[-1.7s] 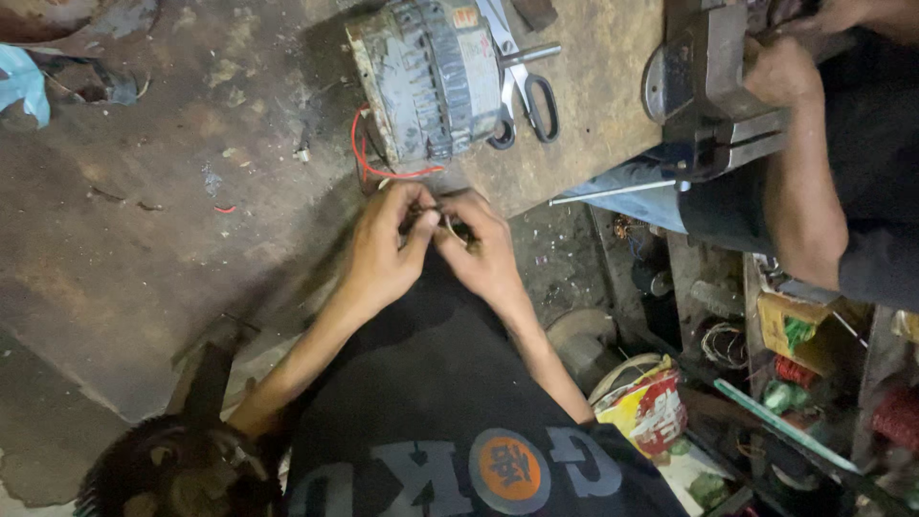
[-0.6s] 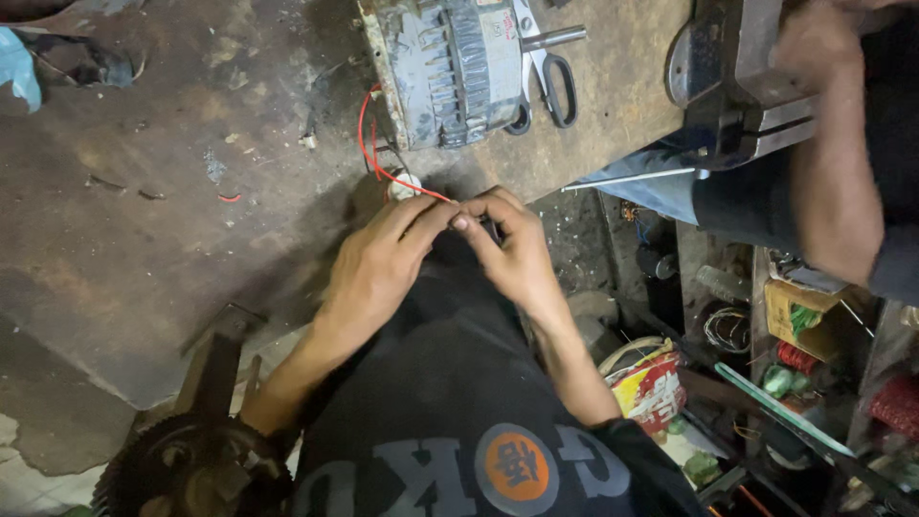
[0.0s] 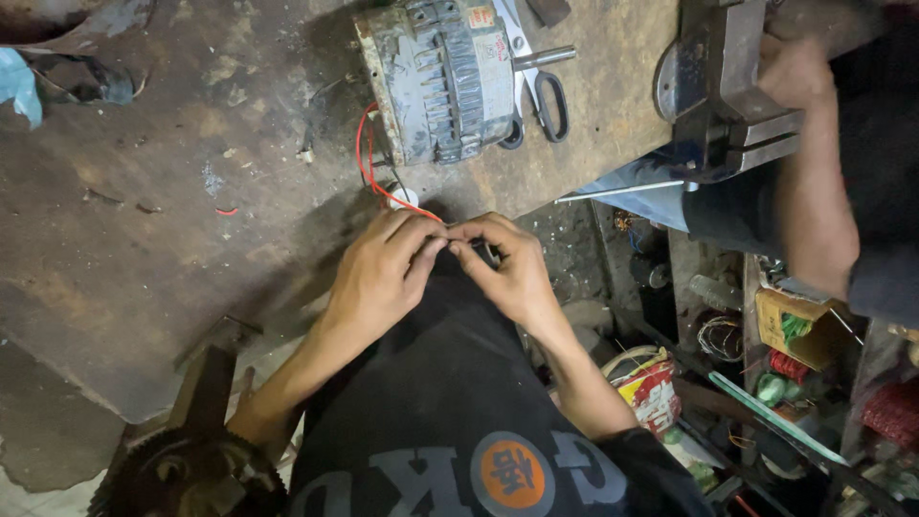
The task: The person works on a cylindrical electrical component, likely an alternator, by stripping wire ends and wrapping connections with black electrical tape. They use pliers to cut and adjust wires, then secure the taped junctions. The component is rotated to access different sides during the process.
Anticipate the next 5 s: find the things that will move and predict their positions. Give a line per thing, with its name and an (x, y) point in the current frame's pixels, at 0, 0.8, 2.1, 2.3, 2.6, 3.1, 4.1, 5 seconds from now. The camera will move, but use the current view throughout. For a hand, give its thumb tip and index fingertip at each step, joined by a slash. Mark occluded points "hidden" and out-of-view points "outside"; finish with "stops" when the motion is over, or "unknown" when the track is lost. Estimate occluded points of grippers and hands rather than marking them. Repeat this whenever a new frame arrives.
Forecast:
roll of black electrical tape: (487, 253) hidden hidden (498, 237) (523, 226) (517, 225) (504, 223) (504, 215)
red and black motor wires: (383, 190) (380, 176) (379, 164) (377, 163) (378, 164) (375, 165) (376, 161) (392, 164)
left hand: (437, 245)/(437, 231) (439, 222)/(438, 206) (446, 222)/(443, 207) (447, 221)/(444, 207) (445, 217)/(447, 199) (442, 214)/(447, 194) (436, 224)/(448, 197) (451, 213)/(456, 191)
right hand: (457, 248)/(455, 233) (463, 231)/(473, 219) (477, 223)/(481, 223) (465, 217)/(478, 205) (485, 207)/(505, 190) (472, 205)/(465, 205) (465, 211)/(474, 189) (481, 203)/(487, 196)

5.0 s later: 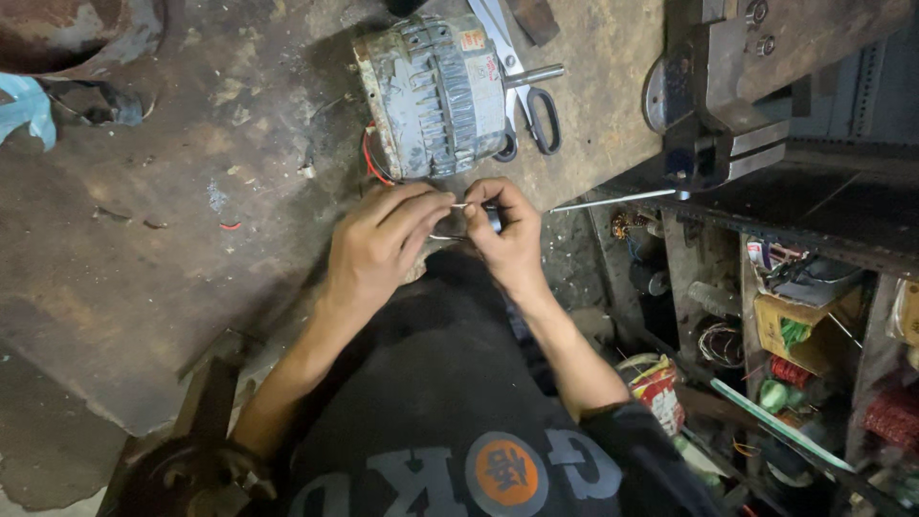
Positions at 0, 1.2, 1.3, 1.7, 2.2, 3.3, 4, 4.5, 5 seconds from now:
roll of black electrical tape: (491, 218) (437, 215) (436, 213) (439, 218) (433, 218) (442, 193) (445, 213) (445, 184) (446, 212)
red and black motor wires: (376, 171) (358, 164) (358, 163) (361, 160) (371, 154) (374, 147) stops
left hand: (436, 218)/(441, 195) (415, 217)/(414, 185) (414, 223)/(420, 180) (415, 208)/(415, 192) (410, 214)/(411, 198) (425, 207)/(424, 192) (429, 206)/(428, 192) (429, 208)/(430, 195) (428, 201)/(430, 189)
right hand: (468, 207)/(474, 200) (437, 244)/(449, 185) (439, 244)/(449, 190) (436, 247)/(437, 220) (502, 208)/(447, 215) (497, 211)/(455, 206) (499, 199)/(470, 174) (516, 210)/(471, 194) (454, 234)/(457, 222)

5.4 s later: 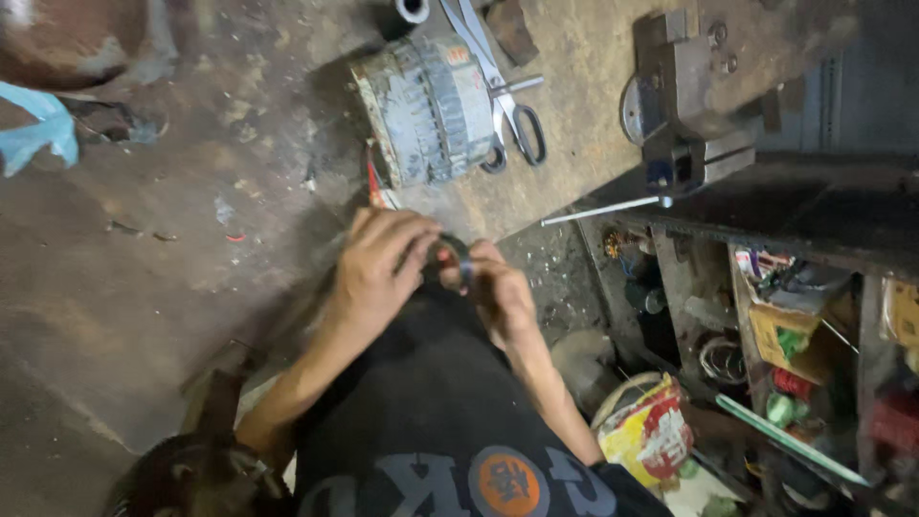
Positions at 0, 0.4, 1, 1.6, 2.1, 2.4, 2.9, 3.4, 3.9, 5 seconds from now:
roll of black electrical tape: (454, 263) (449, 256) (439, 222) (429, 223) (427, 263) (420, 222) (460, 229) (457, 240) (451, 239) (450, 221)
left hand: (428, 239)/(430, 224) (426, 233)/(424, 222) (422, 236)/(422, 222) (426, 238)/(424, 220) (424, 240)/(429, 226) (402, 230)/(394, 192) (441, 251)/(446, 219) (441, 236)/(434, 221) (434, 240)/(431, 222) (429, 241)/(427, 229)
right hand: (507, 281)/(450, 272) (523, 263)/(452, 267) (440, 256)/(441, 241) (448, 239)/(452, 223) (453, 249)/(450, 236) (444, 257)/(447, 242) (469, 241)/(477, 226) (467, 254)/(485, 192) (455, 262)/(483, 190) (465, 233)/(474, 228)

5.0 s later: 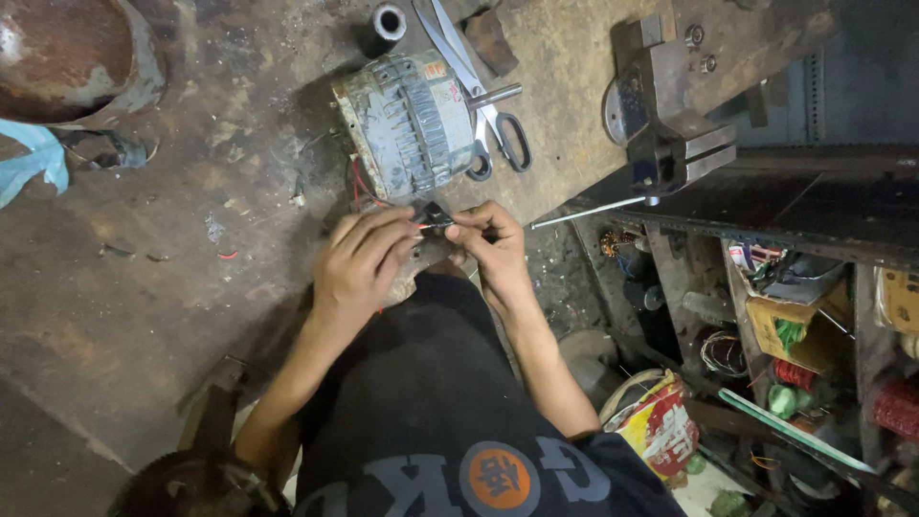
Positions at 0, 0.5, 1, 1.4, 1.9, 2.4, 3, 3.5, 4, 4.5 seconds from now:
roll of black electrical tape: (435, 221) (437, 212) (426, 237) (448, 216) (440, 209) (433, 205) (436, 200) (435, 211) (440, 207) (433, 241)
white cylindrical capacitor: hidden hidden (368, 217) (390, 214) hidden hidden hidden hidden hidden (386, 233)
left hand: (413, 240)/(409, 229) (420, 232)/(417, 212) (411, 238)/(414, 219) (412, 249)/(420, 230) (412, 246)/(415, 230) (415, 241)/(413, 225) (421, 228)/(418, 213) (416, 242)/(427, 218) (417, 238)/(424, 214) (445, 283)/(413, 248)
right hand: (451, 232)/(459, 226) (447, 232)/(456, 223) (443, 262)/(461, 223) (456, 241)/(467, 208) (449, 235)/(447, 202) (440, 233)/(445, 208) (453, 230)/(457, 215) (458, 228)/(463, 216) (448, 236)/(447, 217) (445, 233)/(445, 219)

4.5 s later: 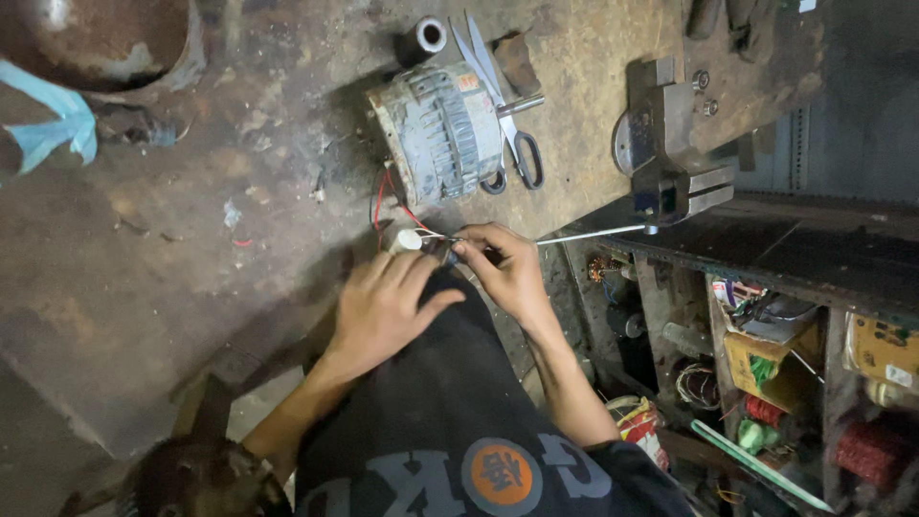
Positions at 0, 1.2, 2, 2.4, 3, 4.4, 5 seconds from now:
roll of black electrical tape: (447, 254) (445, 265) (458, 234) (458, 257) (451, 260) (446, 249) hidden
white cylindrical capacitor: (406, 241) hidden hidden hidden hidden (394, 246) (300, 221)
red and black motor wires: (392, 205) (390, 193) (380, 201) (376, 201) (375, 198) (382, 201) (359, 199)
left hand: (458, 295)/(431, 258) (441, 247)/(442, 233) (447, 253)/(451, 231) (453, 241)/(444, 231) (443, 241)/(443, 236) (405, 285)/(411, 261) (350, 258)/(350, 233)
right hand: (459, 248)/(461, 235) (463, 249)/(462, 237) (461, 262)/(474, 217) (445, 275)/(456, 232) (439, 264)/(444, 255) (427, 248)/(423, 217) (394, 274)/(385, 228)

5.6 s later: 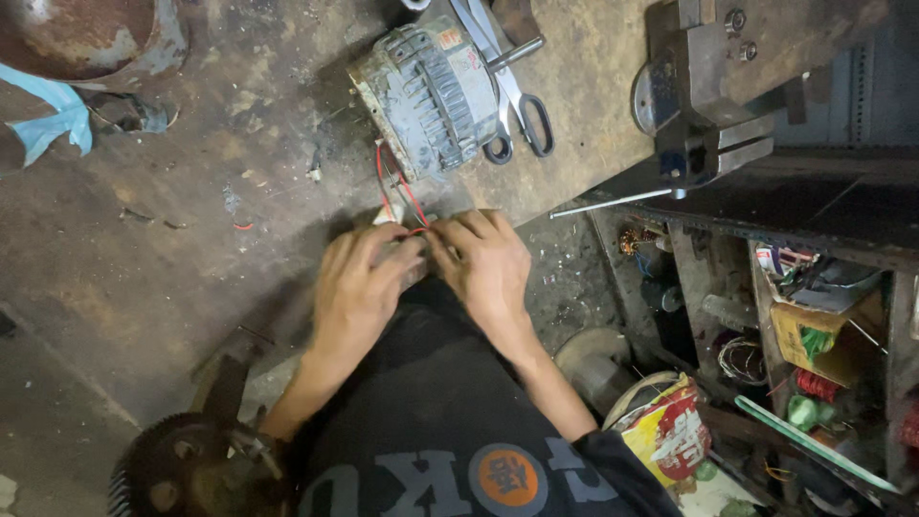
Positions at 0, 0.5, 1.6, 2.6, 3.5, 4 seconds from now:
roll of black electrical tape: hidden (468, 233) (480, 214) (406, 230) (385, 226) (381, 219)
white cylindrical capacitor: (388, 217) (402, 202) hidden hidden hidden (329, 208)
red and black motor wires: (396, 190) (398, 169) (382, 172) (358, 175) (378, 174) (373, 165)
left hand: (409, 261)/(416, 240) (429, 245)/(441, 206) (429, 222)/(419, 204) (353, 222)/(346, 213) (355, 226)/(347, 206) (335, 230)/(292, 195)
right hand: (429, 238)/(436, 224) (447, 234)/(447, 215) (450, 211)/(448, 201) (394, 225)/(384, 206) (378, 192)/(360, 182) (371, 185)/(356, 179)

